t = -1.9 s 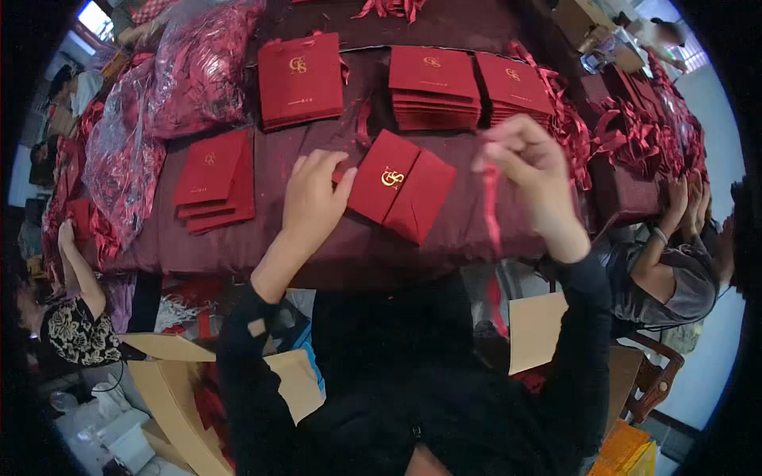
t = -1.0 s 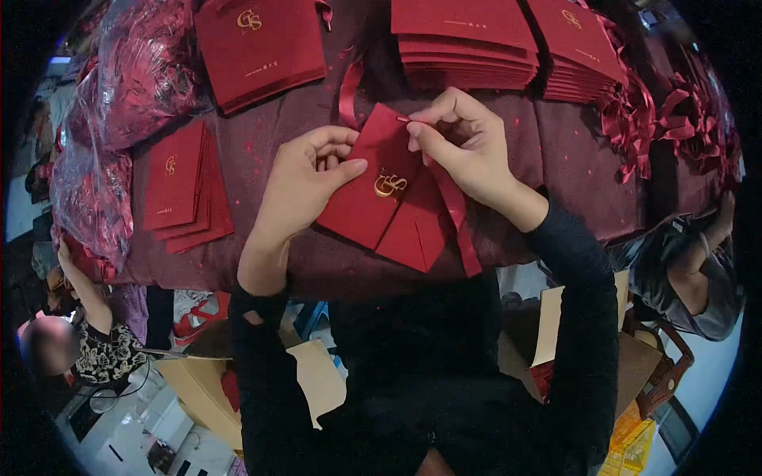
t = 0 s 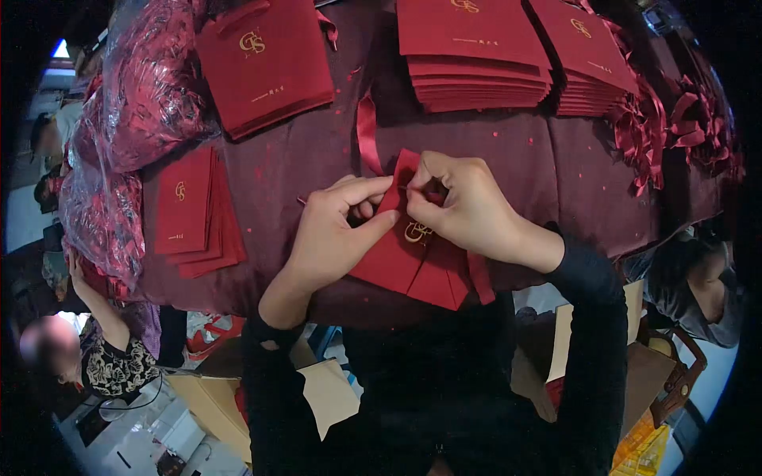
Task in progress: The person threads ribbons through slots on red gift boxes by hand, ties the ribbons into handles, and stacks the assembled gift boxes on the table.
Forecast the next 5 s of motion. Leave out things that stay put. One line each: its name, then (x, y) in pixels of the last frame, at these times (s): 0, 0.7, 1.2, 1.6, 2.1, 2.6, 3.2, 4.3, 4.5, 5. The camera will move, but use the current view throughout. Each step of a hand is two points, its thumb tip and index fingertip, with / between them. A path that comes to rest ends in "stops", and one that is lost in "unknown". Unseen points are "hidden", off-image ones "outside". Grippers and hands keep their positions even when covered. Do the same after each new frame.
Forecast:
red paper gift bag with gold logo: (413, 236) (432, 243) (430, 244) (414, 238) (429, 229) (431, 242) (437, 237) (436, 246) stops
red satin ribbon: (476, 264) (480, 282) (475, 281) (458, 261) (401, 203) (413, 244) (427, 242) (416, 214) stops
left hand: (393, 217)/(394, 177) (388, 200)/(398, 184) (391, 197)/(396, 184) (370, 189)/(373, 181) (295, 139)/(295, 136) (393, 281)/(367, 260) (394, 271)/(365, 242) (382, 272)/(365, 247) (382, 274)/(366, 251) (378, 277)/(369, 252)
right hand: (412, 197)/(422, 190) (413, 197)/(419, 189) (414, 197)/(414, 192) (406, 218)/(410, 197) (405, 242)/(410, 223) (413, 224)/(415, 212) (459, 332)/(442, 330) (398, 266)/(406, 256) (399, 263)/(403, 255) (394, 261)/(407, 257)

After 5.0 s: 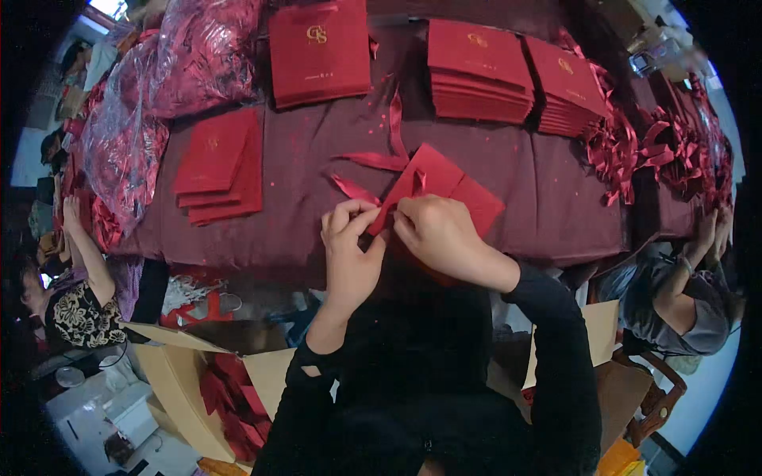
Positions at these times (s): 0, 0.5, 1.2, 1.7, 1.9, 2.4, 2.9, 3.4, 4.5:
red paper gift bag with gold logo: (436, 211) (438, 206) (434, 217) (434, 219) (366, 188) (409, 226) (406, 229) (407, 228) (314, 52)
red satin ribbon: (419, 182) (417, 186) (414, 201) (416, 213) (356, 197) (389, 214) (384, 230) (363, 228) hidden
left hand: (381, 236)/(378, 211) (379, 232)/(377, 208) (377, 236)/(382, 221) (371, 241)/(376, 232) (314, 224)/(315, 215) (347, 245)/(349, 239) (302, 249)/(301, 244) (255, 258)/(254, 256) (286, 55)/(256, 48)
right hand: (399, 218)/(410, 218) (393, 223)/(403, 221) (411, 252)/(404, 239) (408, 261)/(427, 177) (409, 275)/(419, 185) (399, 241)/(414, 169) (386, 277)/(397, 182) (380, 284)/(379, 203) (348, 23)/(373, 17)

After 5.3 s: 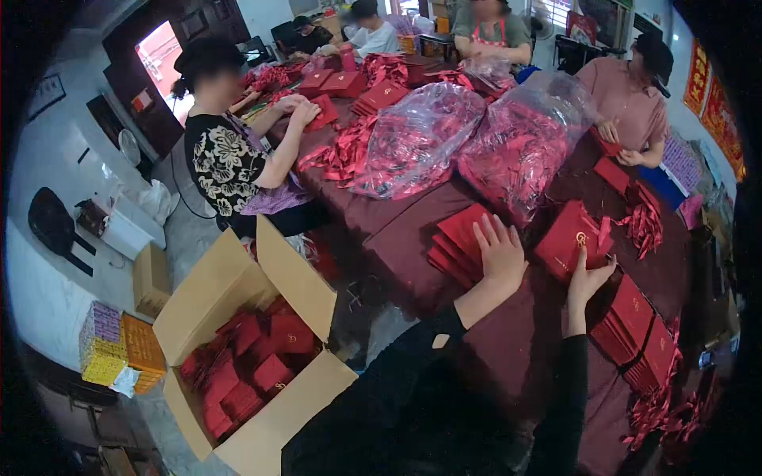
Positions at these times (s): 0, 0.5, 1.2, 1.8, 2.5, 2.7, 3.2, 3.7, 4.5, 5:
red paper gift bag with gold logo: (474, 234) (495, 246) (550, 372) (557, 373) (559, 377) (557, 376) (556, 375) (548, 377) (548, 371) (548, 369)
red satin ribbon: hidden hidden hidden hidden (688, 404) (694, 396) (688, 381) (585, 419) (557, 414) (563, 398)
left hand: (523, 259)/(511, 225) (509, 276)/(495, 252) (559, 372)/(569, 337) (576, 382)/(596, 349) (575, 384)/(592, 353) (574, 383)/(590, 350) (577, 357)/(584, 341) (573, 347)/(571, 347) stops
right hand: (587, 247)/(617, 255) (522, 267)/(516, 272) (568, 365)/(577, 350) (627, 423)/(636, 415) unknown

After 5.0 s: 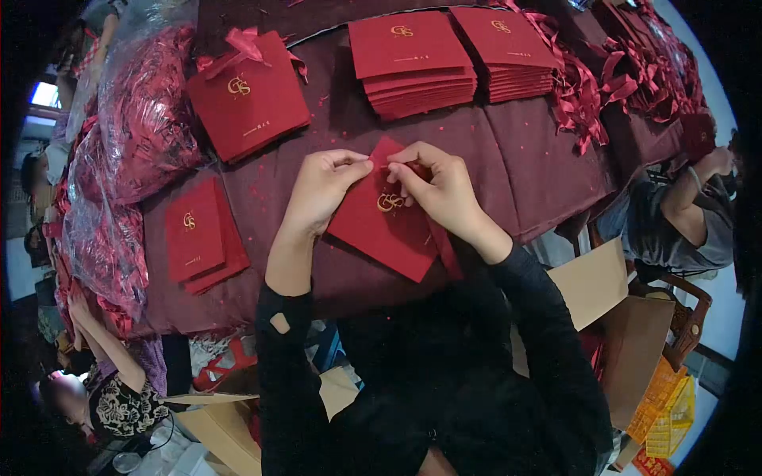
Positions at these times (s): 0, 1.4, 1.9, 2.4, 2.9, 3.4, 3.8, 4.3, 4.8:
red paper gift bag with gold logo: (391, 209) (402, 221) (405, 222) (400, 223) (398, 223) (405, 224) (413, 223) (407, 216) (408, 216)
red satin ribbon: (438, 232) (447, 246) (443, 233) (412, 222) (402, 226) (406, 237) (392, 221) (425, 233) (403, 209)
left hand: (369, 164)/(374, 163) (376, 176)/(389, 171) (372, 179)/(377, 178) (334, 157)/(337, 163) (323, 142)/(328, 146) (315, 159)/(302, 138) (370, 239)/(348, 217) (367, 232)/(343, 218) (349, 228)/(343, 221)
right hand: (395, 174)/(391, 164) (391, 172)/(399, 173) (396, 183)/(400, 171) (389, 189)/(394, 181) (386, 195)/(392, 188) (384, 199)/(391, 184) (380, 223)/(387, 187) (461, 300)/(456, 314) (413, 235)/(400, 255)

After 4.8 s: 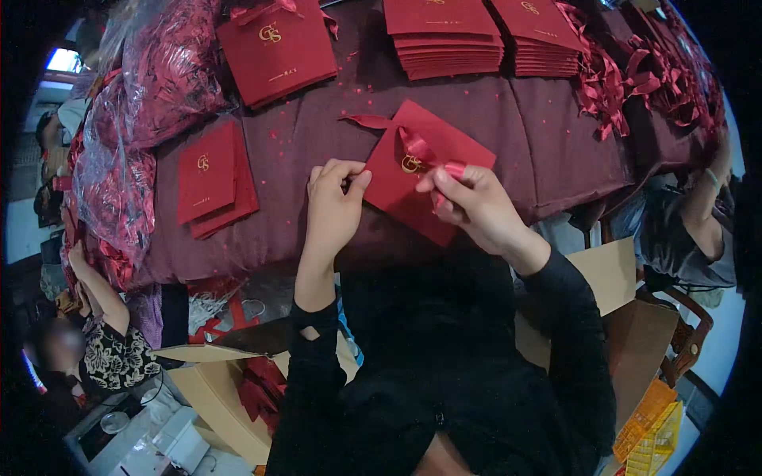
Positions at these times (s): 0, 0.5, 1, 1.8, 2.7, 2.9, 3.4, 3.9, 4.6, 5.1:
red paper gift bag with gold logo: (426, 170) (423, 168) (420, 163) (427, 166) (422, 164) (422, 163) (410, 168) (399, 172) (406, 171) (408, 170)
red satin ribbon: (424, 154) (415, 150) (420, 149) (423, 146) (415, 147) (412, 147) (415, 143) (395, 149) (372, 185) (374, 179)
left hand: (366, 176)/(361, 169) (366, 177)/(362, 168) (366, 179)/(360, 170) (367, 181)/(365, 172) (373, 203)/(373, 186) (369, 198)/(370, 187) (360, 205)/(360, 196) (333, 213)/(332, 206) (270, 242)/(267, 235) (344, 169)/(338, 160)
right hand: (432, 180)/(416, 201) (396, 177)/(394, 177) (389, 185)/(386, 175) (383, 182)/(391, 176) (389, 197)/(394, 186) (387, 199)/(389, 183) (389, 195)/(394, 182) (376, 208)/(393, 193) (377, 199)/(369, 161) (369, 169)/(380, 157)

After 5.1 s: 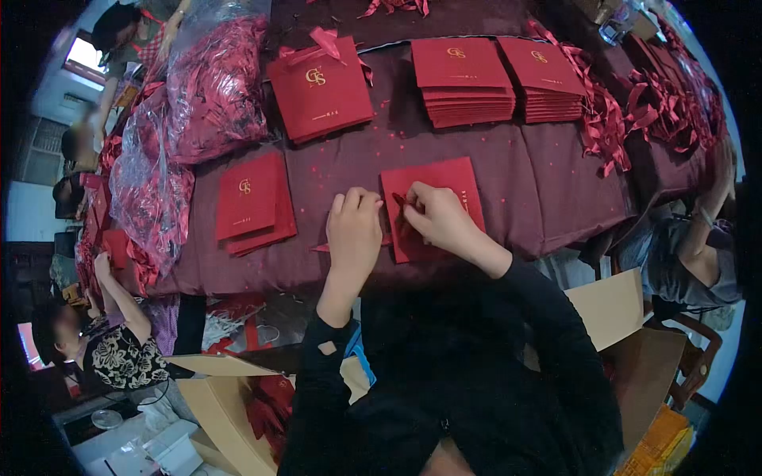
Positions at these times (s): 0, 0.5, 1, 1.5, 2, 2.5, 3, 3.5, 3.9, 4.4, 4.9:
red paper gift bag with gold logo: (432, 208) (431, 211) (432, 215) (440, 222) (435, 212) (428, 219) (430, 224) (428, 222) (424, 225) stops
red satin ribbon: (402, 214) (400, 217) (399, 224) (365, 158) (395, 142) (379, 153) stops
red satin ribbon: hidden hidden hidden (635, 169) (624, 159) (615, 156) (526, 151) (507, 151) (533, 191) (520, 198) (524, 196)
left hand: (377, 204)/(373, 196) (348, 196)/(348, 193) (359, 248)/(353, 243) (444, 233)/(433, 203) (431, 207)/(411, 161) (409, 194)/(400, 171) (396, 195)/(400, 179) (397, 194)/(399, 183) (402, 194)/(402, 184) stops
right hand: (399, 205)/(409, 196) (397, 202)/(407, 206) (414, 258)/(412, 214) (450, 196)/(457, 166) (601, 165)/(612, 166) (543, 162)/(547, 147) (543, 160)/(554, 148) (537, 223)/(516, 211) (447, 200)/(456, 187) (424, 191)/(427, 191) (418, 189)/(421, 188)

